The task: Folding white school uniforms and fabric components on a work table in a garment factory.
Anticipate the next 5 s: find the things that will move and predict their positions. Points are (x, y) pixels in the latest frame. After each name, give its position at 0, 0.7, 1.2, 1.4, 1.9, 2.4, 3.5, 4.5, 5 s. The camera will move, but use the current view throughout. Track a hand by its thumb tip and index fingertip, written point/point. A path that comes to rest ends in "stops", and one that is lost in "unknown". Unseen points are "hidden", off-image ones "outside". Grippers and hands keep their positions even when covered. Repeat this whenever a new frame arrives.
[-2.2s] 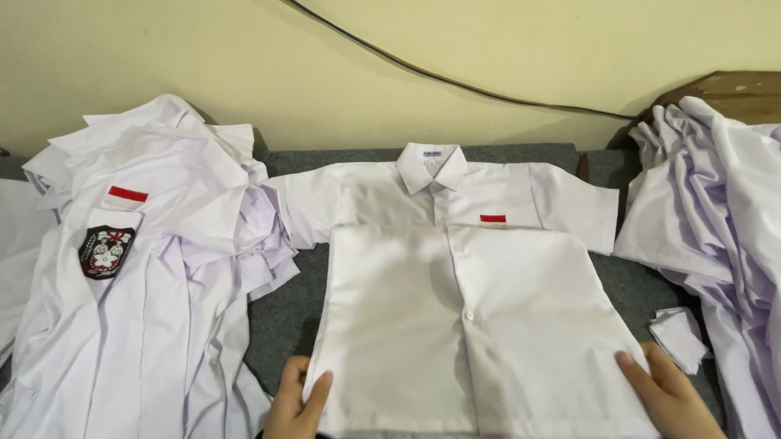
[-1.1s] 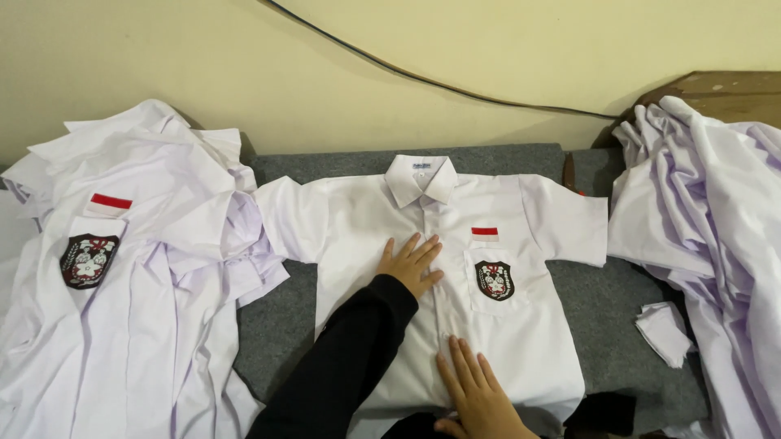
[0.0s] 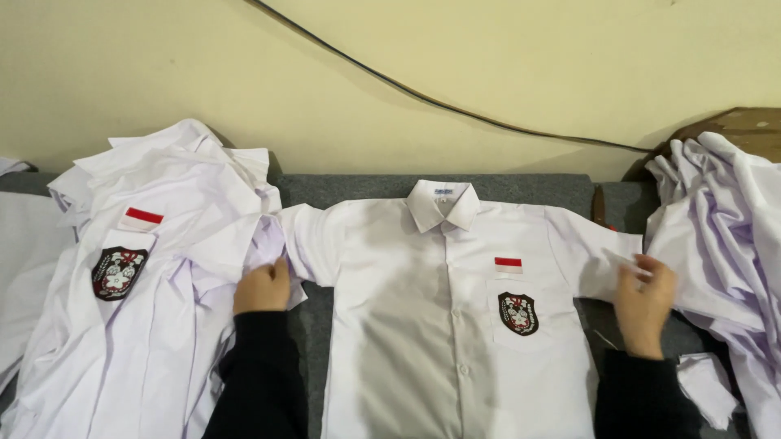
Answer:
left hand: (282, 258)/(284, 284) (307, 253)/(307, 263) (290, 254)/(281, 256) (287, 244)/(296, 259) (286, 263)/(281, 215) (287, 252)/(277, 221) (288, 260)/(279, 227) (340, 251)/(328, 230) (411, 230)/(418, 217)
right hand: (617, 268)/(632, 259) (639, 275)/(674, 276) (655, 288)/(698, 290) (626, 286)/(628, 304) (635, 268)/(654, 267) (655, 260)/(664, 250) (640, 248)/(666, 238) (580, 260)/(590, 237) (471, 308)/(479, 267)

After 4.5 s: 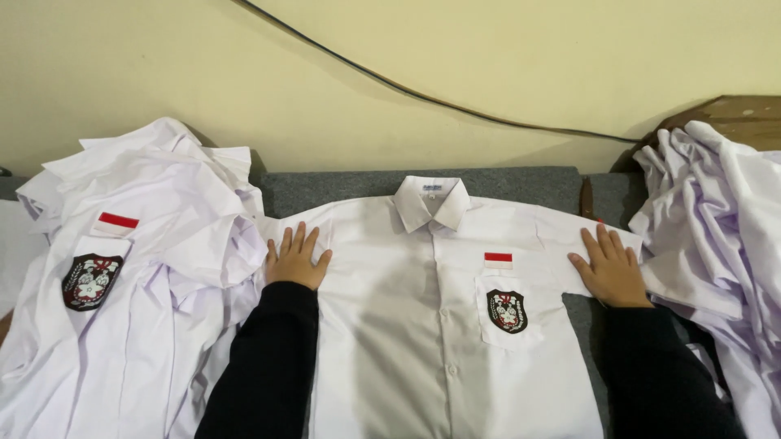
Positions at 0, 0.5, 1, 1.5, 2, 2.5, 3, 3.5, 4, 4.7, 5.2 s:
white short-sleeved school shirt: (444, 312) (444, 309) (444, 309) (444, 309) (440, 306) (440, 311) (459, 309) (504, 307) (546, 305) (473, 291) (466, 295)
left hand: (328, 250)/(316, 229) (400, 227)/(407, 213) (437, 236)/(441, 212) (346, 216)/(349, 207) (348, 221)/(344, 201) (336, 206)/(334, 204) (327, 158)/(328, 158) unknown
right hand: (569, 253)/(579, 229) (461, 304)/(469, 262) (421, 354)/(424, 298) (521, 264)/(525, 242) (522, 221)/(530, 198) (542, 222)/(550, 214) (632, 211)/(665, 223) unknown

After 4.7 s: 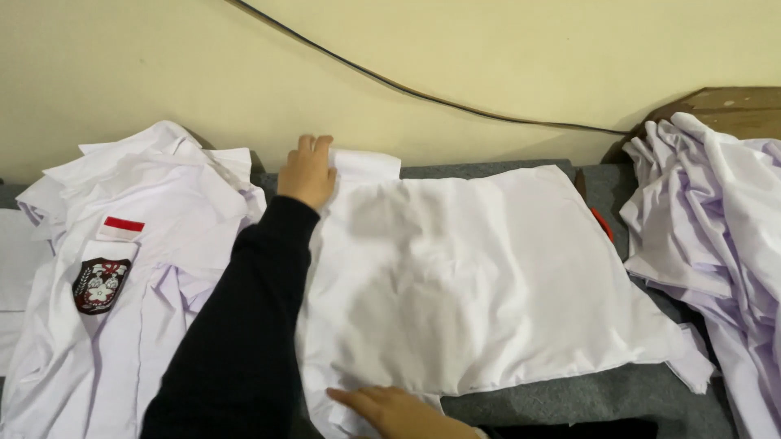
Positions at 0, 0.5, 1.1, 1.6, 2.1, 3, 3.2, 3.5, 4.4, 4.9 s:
white short-sleeved school shirt: (470, 280) (463, 285) (462, 292) (459, 301) (460, 310) (456, 304) (461, 307) (466, 306) (454, 307) (454, 307)
red-handled scissors: (591, 207) (591, 207) (591, 207) (591, 207) (591, 207) (591, 207) (591, 207) (591, 207) (591, 207) (585, 189)
left hand: (329, 171)/(331, 145) (284, 358)/(273, 400) (274, 377)/(279, 396) (275, 384)/(273, 413) (279, 370)/(279, 384) (342, 336)/(336, 300) (344, 342)/(337, 303) (344, 342)/(336, 303) (362, 316)/(353, 280) (363, 316)/(353, 280)
right hand: outside/(334, 387) (672, 337)/(691, 344) (674, 362)/(698, 349) (672, 365)/(687, 352) (653, 339)/(661, 330) (580, 269)/(582, 250) (608, 312)/(595, 280) (660, 356)/(640, 330) (579, 204)/(600, 217) (577, 202)/(607, 209)

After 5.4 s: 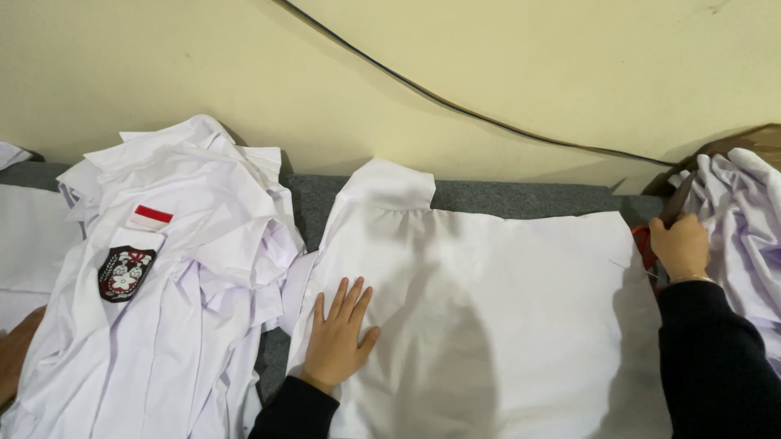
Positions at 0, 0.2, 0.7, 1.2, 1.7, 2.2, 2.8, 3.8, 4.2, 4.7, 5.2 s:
white short-sleeved school shirt: (476, 329) (476, 329) (462, 340) (479, 304) (462, 297) (484, 312) (485, 315) (483, 314) (483, 316) (484, 301) (480, 306)
red-handled scissors: (652, 237) (679, 200) (401, 189) (337, 167) (322, 200) (332, 193) stops
left hand: (378, 327)/(370, 289) (377, 326)/(369, 289) (346, 277)/(338, 263) (363, 253)/(362, 253) (364, 260)/(363, 249) (347, 253)/(339, 230) (362, 208)/(352, 223) (347, 193)/(341, 202) (350, 198)/(342, 210) (352, 179)/(339, 190) (354, 183)/(342, 189)
right hand: (657, 221)/(674, 230) (663, 195)/(683, 191) (398, 183)/(412, 181) (332, 157)/(343, 158) (311, 189)/(321, 189) (369, 170)/(372, 187) (612, 209)/(610, 199) (625, 210)/(625, 218) (619, 213)/(627, 228) (627, 192)/(632, 206) (615, 200)/(625, 207)

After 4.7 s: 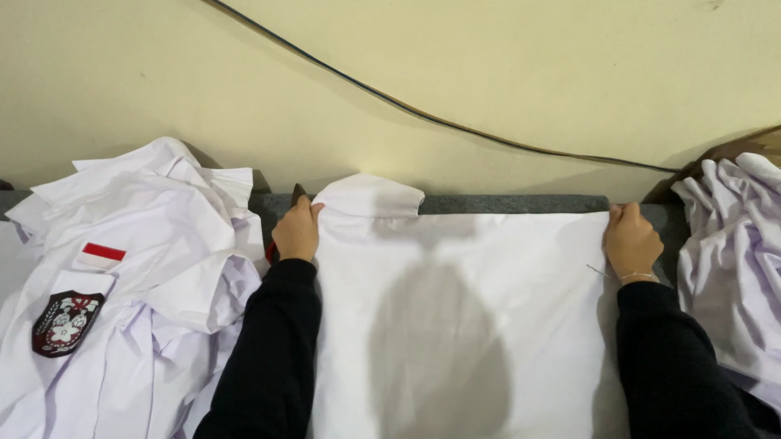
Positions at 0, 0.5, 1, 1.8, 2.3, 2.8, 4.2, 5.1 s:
white short-sleeved school shirt: (466, 329) (463, 333) (468, 340) (468, 340) (478, 349) (477, 350) (469, 348) (469, 348)
left hand: (321, 204)/(308, 216) (325, 207)/(313, 214) (429, 260)/(430, 236) (367, 257)/(356, 232) (300, 267)/(290, 275) (303, 259)/(296, 266) (351, 245)/(345, 227) (363, 254)/(350, 228)
right hand: (615, 209)/(621, 223) (603, 217)/(614, 223) (517, 257)/(517, 235) (554, 272)/(564, 248) (509, 339)/(511, 298) (593, 333)/(603, 305) (535, 243)/(554, 222) (580, 230)/(591, 220)

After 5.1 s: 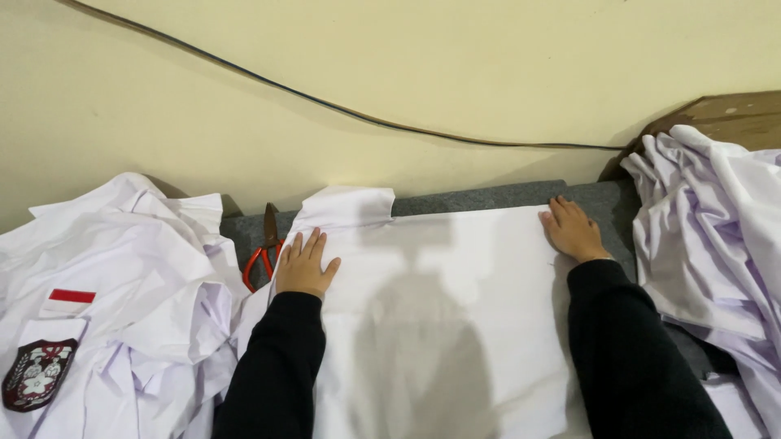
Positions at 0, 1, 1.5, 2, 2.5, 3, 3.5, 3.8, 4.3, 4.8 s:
white short-sleeved school shirt: (439, 327) (439, 327) (439, 327) (439, 327) (461, 346) (458, 356) stops
left hand: (339, 261)/(323, 238) (355, 321)/(332, 291) (346, 346)/(332, 313) (299, 406)/(299, 367) (277, 429)/outside outside outside outside outside outside/(345, 396)
right hand: (541, 211)/(551, 201) (474, 321)/(479, 283) (499, 357)/(505, 311) (616, 406)/(636, 368) (578, 431)/(591, 383) outside/(553, 399) (463, 428)/(469, 428) (539, 393)/(539, 398) (747, 358)/(763, 372) outside/(364, 409)

